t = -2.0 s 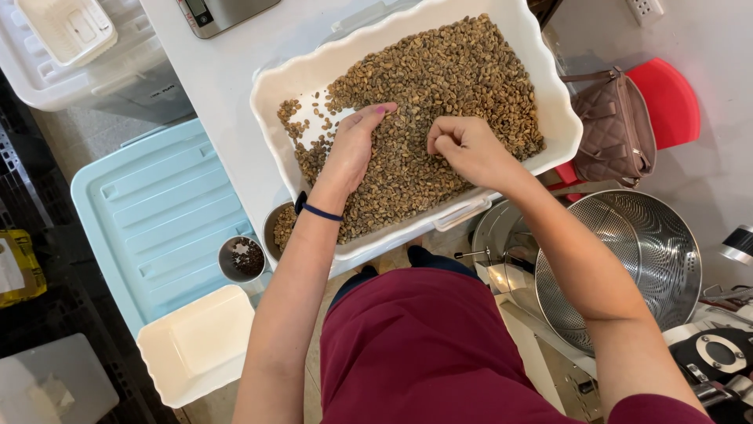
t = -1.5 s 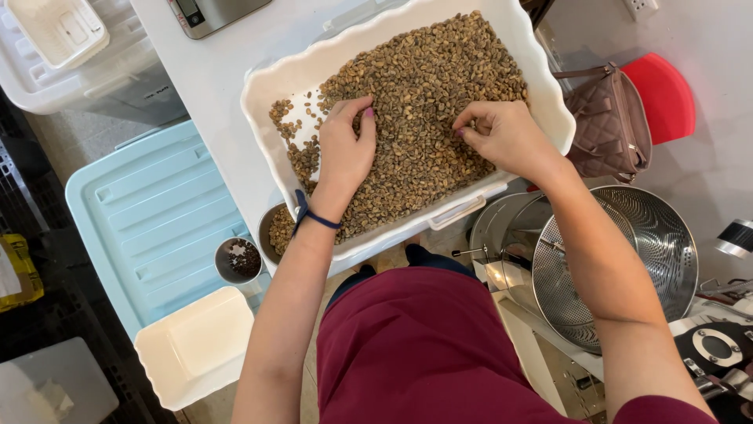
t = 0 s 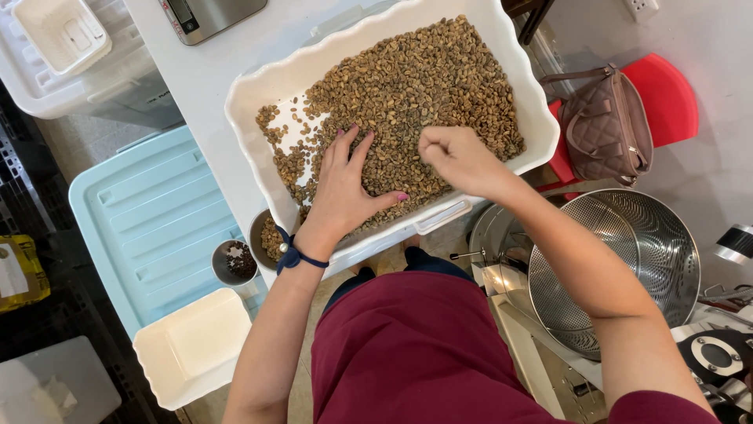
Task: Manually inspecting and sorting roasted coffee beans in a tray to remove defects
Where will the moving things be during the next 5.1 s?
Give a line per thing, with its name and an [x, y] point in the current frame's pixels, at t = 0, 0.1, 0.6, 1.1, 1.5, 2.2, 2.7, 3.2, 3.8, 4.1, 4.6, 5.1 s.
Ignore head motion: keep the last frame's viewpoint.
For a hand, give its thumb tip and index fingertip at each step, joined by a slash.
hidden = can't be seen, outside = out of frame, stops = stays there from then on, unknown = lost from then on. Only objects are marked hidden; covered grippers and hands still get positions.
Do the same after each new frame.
left hand: [408, 196]/[373, 135] [404, 195]/[372, 136] [401, 195]/[372, 136] [403, 194]/[371, 137] [402, 193]/[371, 137] [384, 171]/[370, 137] [377, 169]/[365, 137] [375, 168]/[370, 135] [358, 155]/[367, 136] stops
right hand: [434, 149]/[422, 163] [415, 164]/[401, 172] [405, 173]/[394, 173] [435, 130]/[436, 133] [410, 117]/[398, 125] [423, 110]/[404, 110] [408, 109]/[408, 111] [448, 113]/[440, 112] [395, 141]/[381, 145] [401, 115]/[386, 117] [436, 104]/[422, 102] [428, 103]/[420, 103]

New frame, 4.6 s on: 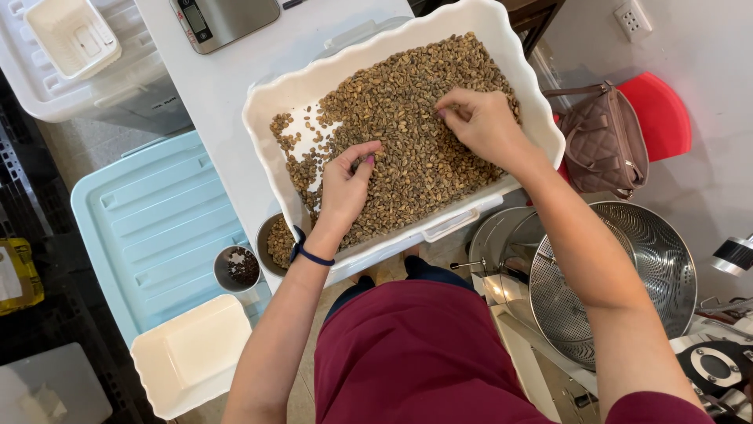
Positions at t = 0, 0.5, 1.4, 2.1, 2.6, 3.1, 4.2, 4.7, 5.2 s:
right hand: [448, 115]/[435, 113] [439, 114]/[432, 113] [470, 148]/[466, 153] [452, 177]/[441, 177] [472, 155]/[469, 172] [456, 184]/[445, 185] [445, 162]/[437, 173] [449, 152]/[435, 170] [424, 197]/[404, 194]

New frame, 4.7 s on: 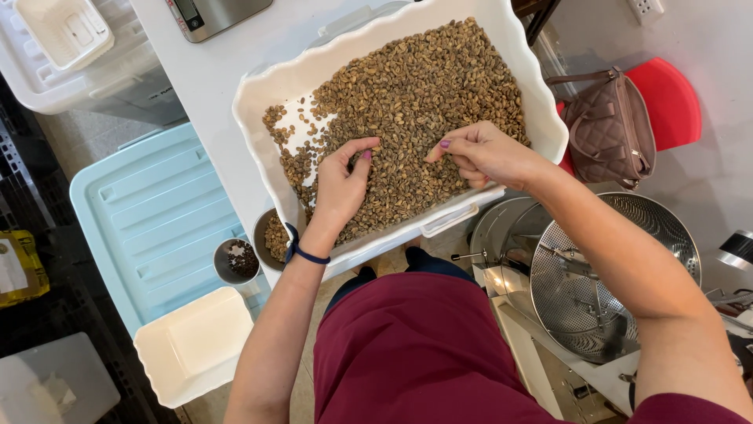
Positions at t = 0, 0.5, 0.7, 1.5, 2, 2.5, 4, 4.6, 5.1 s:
left hand: [364, 157]/[380, 142] [352, 152]/[368, 137] stops
right hand: [445, 146]/[430, 165] [419, 193]/[399, 190] [417, 156]/[394, 152] [392, 183]/[379, 183] [417, 161]/[411, 179] [434, 118]/[420, 118] [405, 122]/[396, 129] [450, 125]/[444, 135] [422, 160]/[412, 158]

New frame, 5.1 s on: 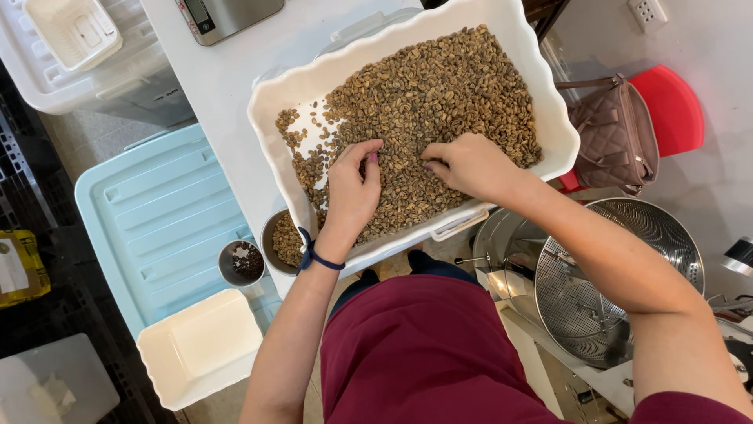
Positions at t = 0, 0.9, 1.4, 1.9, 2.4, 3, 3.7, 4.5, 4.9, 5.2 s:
left hand: [370, 156]/[382, 140] [364, 154]/[374, 137] [344, 150]/[354, 135] [321, 146]/[336, 136] [316, 154]/[334, 147] [341, 173]/[329, 126] [402, 186]/[371, 127] [356, 97]/[353, 101] [350, 128]/[353, 129] [349, 136]/[358, 135]
right hand: [435, 163]/[424, 161] [425, 159]/[419, 157] [430, 164]/[418, 173] [325, 261]/[327, 286] [268, 256]/[271, 261] [316, 284]/[307, 278] [460, 162]/[472, 105] [404, 125]/[383, 105] [398, 129]/[387, 125] [378, 148]/[371, 143]

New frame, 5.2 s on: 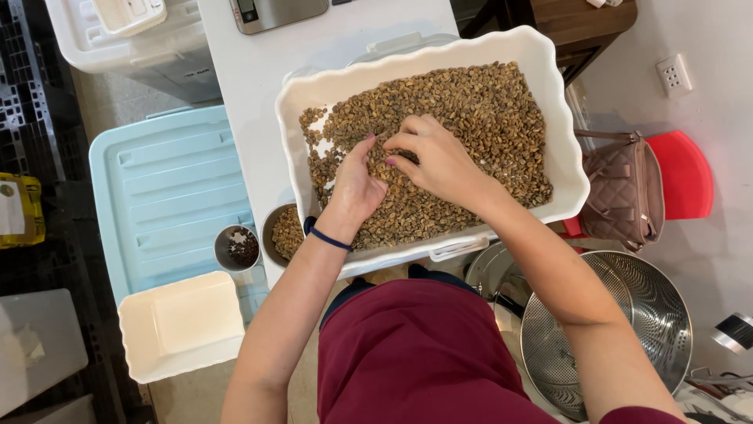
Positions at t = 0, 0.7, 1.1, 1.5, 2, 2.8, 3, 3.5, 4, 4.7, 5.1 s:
right hand: [394, 159]/[389, 153] [422, 127]/[411, 137] [434, 129]/[428, 127] [418, 151]/[410, 141] [443, 139]/[426, 140] [427, 181]/[412, 175] [412, 188]/[397, 180] [398, 179]/[392, 177] [434, 162]/[415, 171] [392, 165]/[379, 158] [386, 156]/[374, 154]

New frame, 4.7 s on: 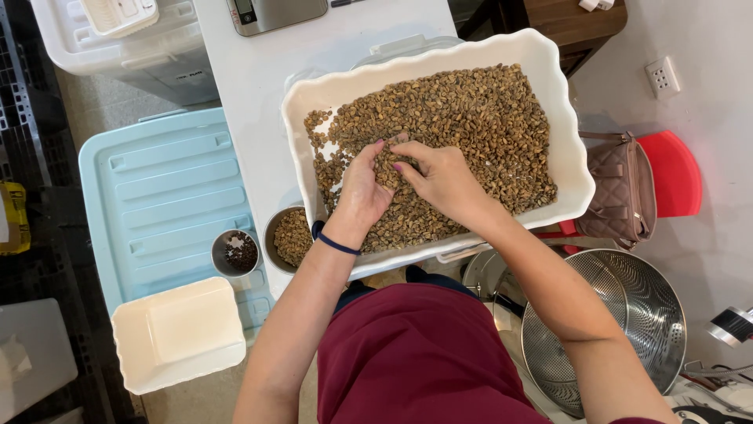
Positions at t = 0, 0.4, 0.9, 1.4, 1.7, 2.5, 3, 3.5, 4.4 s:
left hand: [376, 145]/[385, 141] [378, 144]/[391, 140] [381, 145]/[402, 136] [382, 145]/[404, 133] [380, 144]/[404, 133] [377, 143]/[402, 136] [378, 144]/[397, 139] [380, 142]/[404, 138] [376, 141]/[403, 137]
right hand: [403, 167]/[390, 160] [396, 158]/[384, 156] [426, 149]/[417, 165] [402, 188]/[388, 184] [401, 193]/[392, 192] [423, 165]/[408, 169] [404, 158]/[393, 156] [437, 147]/[423, 149] [405, 165]/[396, 164]

